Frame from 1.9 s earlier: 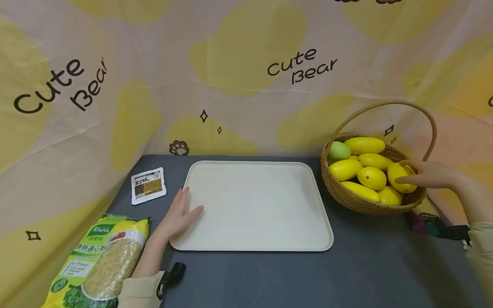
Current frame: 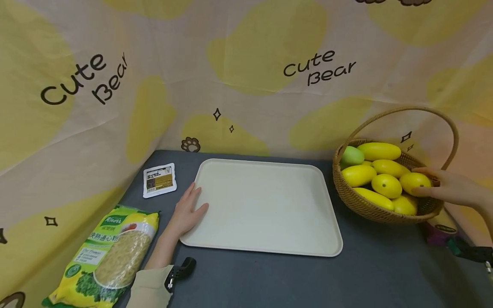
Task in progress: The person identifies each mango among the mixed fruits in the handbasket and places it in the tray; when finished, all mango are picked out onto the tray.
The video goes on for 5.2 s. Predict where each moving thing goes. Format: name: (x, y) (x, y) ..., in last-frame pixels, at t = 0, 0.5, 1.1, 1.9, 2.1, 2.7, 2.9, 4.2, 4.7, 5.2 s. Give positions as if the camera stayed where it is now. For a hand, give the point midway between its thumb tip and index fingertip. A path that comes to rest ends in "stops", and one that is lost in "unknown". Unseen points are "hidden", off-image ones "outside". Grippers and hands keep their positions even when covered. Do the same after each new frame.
yellow mango: (415, 184) (411, 172) (353, 168) (284, 182) (274, 184) (244, 183) (236, 181) (219, 175) stops
right hand: (411, 180) (408, 167) (356, 168) (282, 188) (271, 190) (240, 189) (230, 187) (215, 178) (218, 178) (234, 180)

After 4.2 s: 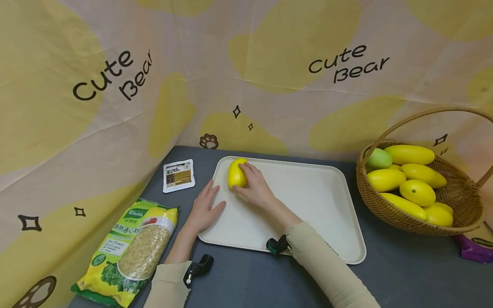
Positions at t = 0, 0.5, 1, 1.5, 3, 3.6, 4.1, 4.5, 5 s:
yellow mango: (417, 192) (417, 192) (417, 192) (417, 192) (410, 186) (424, 187) (427, 186) (426, 174) (384, 170)
right hand: (233, 176) (237, 177) (253, 179) (275, 184) (390, 186) (414, 180) (429, 174) (435, 166) (395, 166)

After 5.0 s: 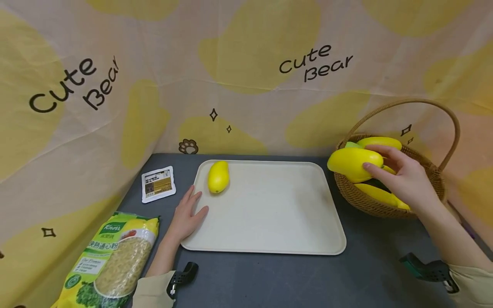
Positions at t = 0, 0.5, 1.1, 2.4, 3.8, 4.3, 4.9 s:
yellow mango: (355, 163) (309, 173) (274, 177) (249, 175) stops
right hand: (364, 157) (312, 169) (273, 175) (243, 185) (244, 184) (258, 182) (290, 181)

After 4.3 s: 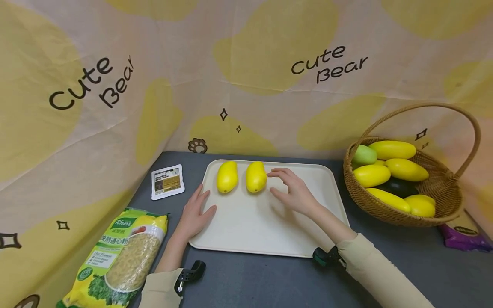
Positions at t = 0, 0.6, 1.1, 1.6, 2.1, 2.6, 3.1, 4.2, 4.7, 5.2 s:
yellow mango: (389, 200) (389, 200) (389, 200) (389, 200) (388, 198) (390, 192) (393, 180) (334, 170) (305, 182) (295, 181)
right hand: (267, 183) (300, 184) (345, 177) (377, 191) (381, 195) (384, 183) (393, 169) (339, 157) (309, 168) (298, 167)

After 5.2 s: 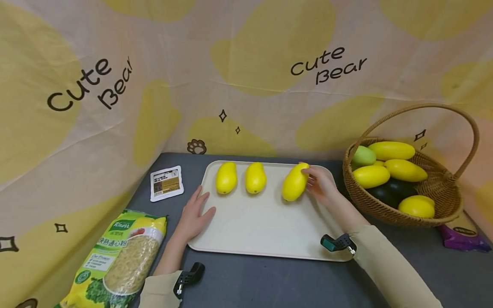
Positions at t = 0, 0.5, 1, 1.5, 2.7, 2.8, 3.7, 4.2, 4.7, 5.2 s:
yellow mango: (295, 182) (289, 181) (285, 179) (282, 179) (283, 181) stops
right hand: (298, 167) (291, 167) (288, 166) (288, 166) (287, 168) (287, 168) (297, 173) (321, 182) (370, 173) (372, 169)

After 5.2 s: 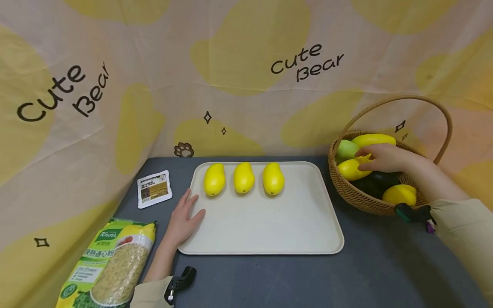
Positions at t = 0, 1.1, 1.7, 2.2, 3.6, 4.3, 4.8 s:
yellow mango: (355, 168) (361, 166) (372, 155) (371, 154) (301, 185) (299, 179) (300, 176)
right hand: (354, 163) (363, 158) (374, 145) (379, 145) (302, 170) (300, 166) (302, 163)

